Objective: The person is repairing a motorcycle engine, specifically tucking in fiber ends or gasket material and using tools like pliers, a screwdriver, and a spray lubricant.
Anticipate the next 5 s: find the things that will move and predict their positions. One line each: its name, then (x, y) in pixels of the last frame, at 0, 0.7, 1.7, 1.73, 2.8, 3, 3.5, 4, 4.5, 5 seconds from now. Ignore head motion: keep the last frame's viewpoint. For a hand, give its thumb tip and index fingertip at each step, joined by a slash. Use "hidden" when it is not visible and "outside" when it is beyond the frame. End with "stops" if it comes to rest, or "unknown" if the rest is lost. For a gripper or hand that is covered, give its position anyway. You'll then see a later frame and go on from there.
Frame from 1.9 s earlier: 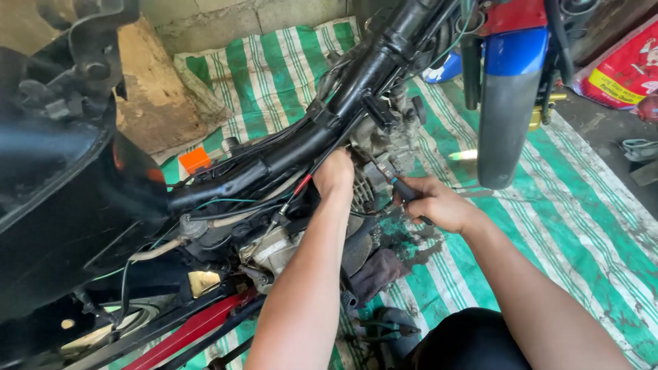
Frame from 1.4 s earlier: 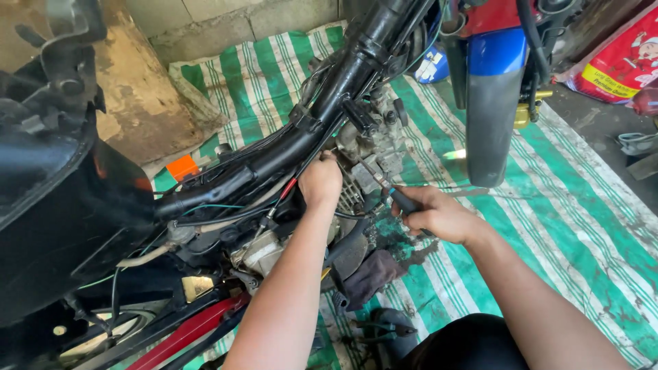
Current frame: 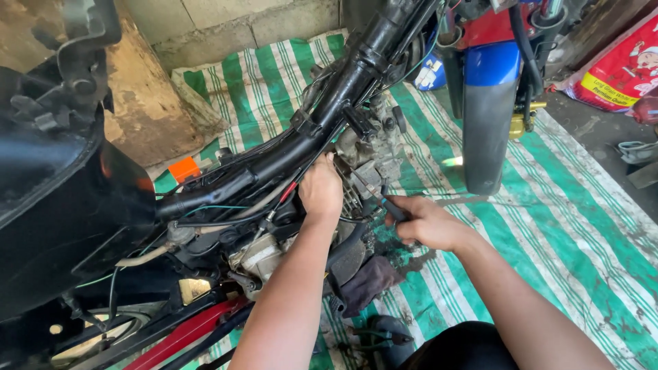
long-nose pliers with black and blue handles: (386, 202) (384, 201) (381, 202) (381, 202) (383, 204) (377, 215) (371, 215) (374, 225) (396, 221) (408, 210)
small black rubber seal ring: hidden hidden hidden hidden (325, 203) (338, 204) (341, 206) (342, 208) hidden hidden
left hand: (329, 157)/(326, 158) (334, 161)/(330, 155) (327, 158)/(333, 167) (325, 160)/(331, 166) (328, 199)/(336, 194) (339, 205)/(341, 199) (341, 204)/(341, 204) (345, 208)/(346, 203) (357, 199)/(353, 199) (335, 178)/(333, 159)
right hand: (403, 232)/(386, 220) (399, 229)/(382, 209) (396, 229)/(380, 208) (396, 229)/(380, 209) (397, 237)/(377, 209) (392, 242)/(372, 218) (381, 244)/(368, 225) (374, 241)/(370, 230) (401, 239)/(394, 233) (409, 225)/(400, 217)

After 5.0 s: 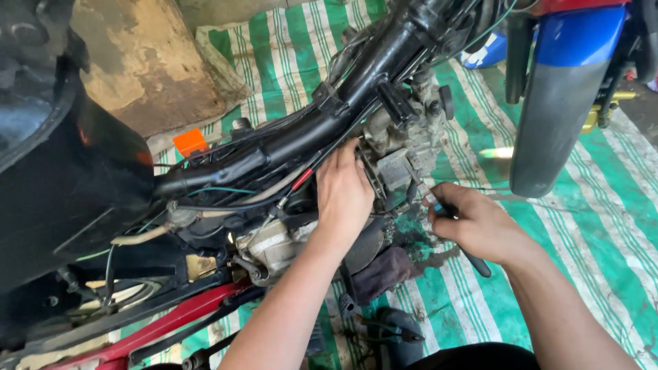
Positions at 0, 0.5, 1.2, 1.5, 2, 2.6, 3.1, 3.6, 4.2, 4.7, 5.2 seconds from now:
long-nose pliers with black and blue handles: (438, 208) (427, 201) stops
left hand: (357, 163)/(358, 141) (357, 142)/(360, 138) (347, 149)/(365, 159) (354, 154)/(363, 141) (354, 153)/(361, 143) (355, 141)/(364, 151) (350, 136)/(364, 147) (350, 143)/(364, 153) (357, 141)/(360, 139) (343, 139)/(352, 149) (358, 135)/(358, 135)

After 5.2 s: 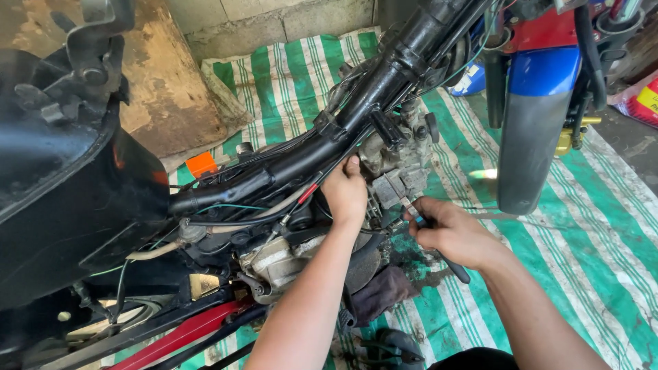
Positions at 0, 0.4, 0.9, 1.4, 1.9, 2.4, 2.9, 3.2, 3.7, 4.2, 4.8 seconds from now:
long-nose pliers with black and blue handles: (419, 219) (421, 216) (422, 215) (423, 216) (423, 215) (428, 217) (427, 221) (433, 223) (427, 223) (428, 219) (431, 218)
left hand: (354, 158)/(353, 158) (342, 157)/(354, 173) (349, 161)/(354, 160) (345, 163)/(352, 161) (356, 157)/(359, 161) (371, 204)/(378, 215) (357, 165)/(357, 156) (360, 174)/(371, 165) (366, 173)/(377, 173) (373, 172)/(376, 176) (364, 173)/(359, 158)
right hand: (425, 239)/(410, 232) (427, 237)/(414, 230) (424, 235)/(412, 227) (428, 238)/(414, 228) (428, 236)/(414, 225) (432, 239)/(419, 229) (430, 242)/(420, 233) (436, 245)/(426, 236) (426, 243)/(418, 233) (427, 240)/(415, 224) (428, 239)/(417, 227)

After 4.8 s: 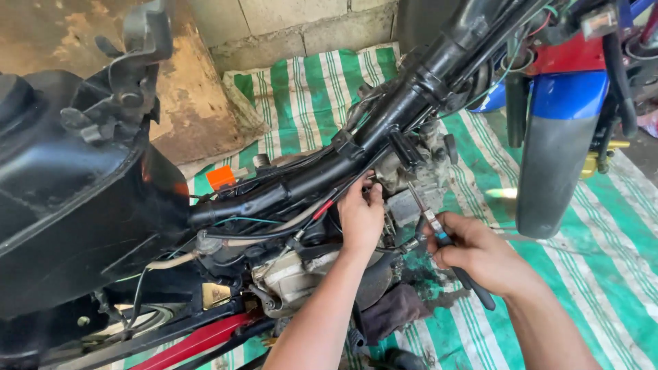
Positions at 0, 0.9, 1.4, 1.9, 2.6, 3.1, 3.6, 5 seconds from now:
left hand: (375, 188)/(370, 172) (370, 179)/(367, 175) (366, 176)/(368, 174) (363, 171)/(365, 171) (374, 205)/(384, 217) (374, 251)/(377, 244) (366, 213)/(373, 215) (361, 171)/(371, 185)

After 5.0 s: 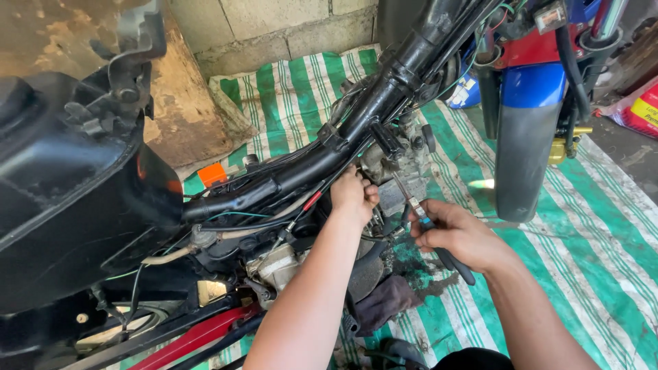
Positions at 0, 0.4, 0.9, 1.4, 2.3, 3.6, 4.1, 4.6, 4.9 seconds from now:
long-nose pliers with black and blue handles: (425, 220) (429, 219) (415, 219) (424, 222) (424, 236) (423, 239) (420, 240) (426, 240) (425, 237)
left hand: (348, 165)/(358, 178) (357, 169)/(365, 173) (355, 159)/(355, 169) (351, 168)/(354, 171) (332, 278)/(338, 288) (342, 172)/(346, 176) (341, 176)/(346, 175) (341, 172)/(350, 171) (343, 173)/(353, 174)
right hand: (420, 239)/(410, 226) (426, 239)/(415, 223) (411, 238)/(403, 226) (421, 241)/(409, 225) (418, 252)/(410, 240) (423, 256)/(418, 248) (416, 256)/(414, 247) (426, 257)/(420, 247) (426, 255)/(421, 245)

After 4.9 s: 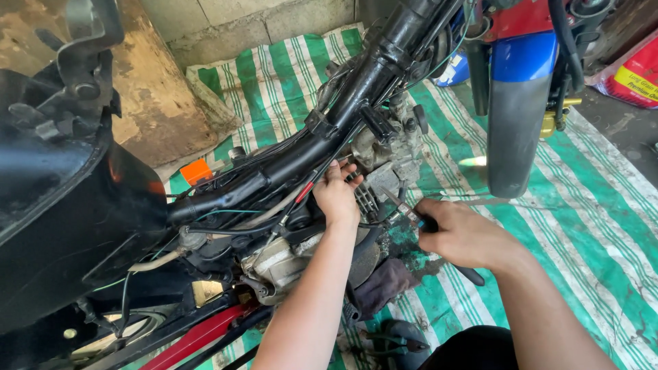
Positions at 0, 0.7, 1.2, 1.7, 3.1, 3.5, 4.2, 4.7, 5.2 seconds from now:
long-nose pliers with black and blue handles: (421, 222) (421, 207) (414, 215) (408, 222) (420, 220) stops
right hand: (423, 241)/(416, 230) (412, 221)/(417, 210) (396, 204)/(380, 152) (380, 187)/(374, 147) (390, 189)/(375, 144) (388, 190)/(372, 148) (389, 195)/(372, 150) (387, 194)/(369, 156) (393, 193)/(373, 148)

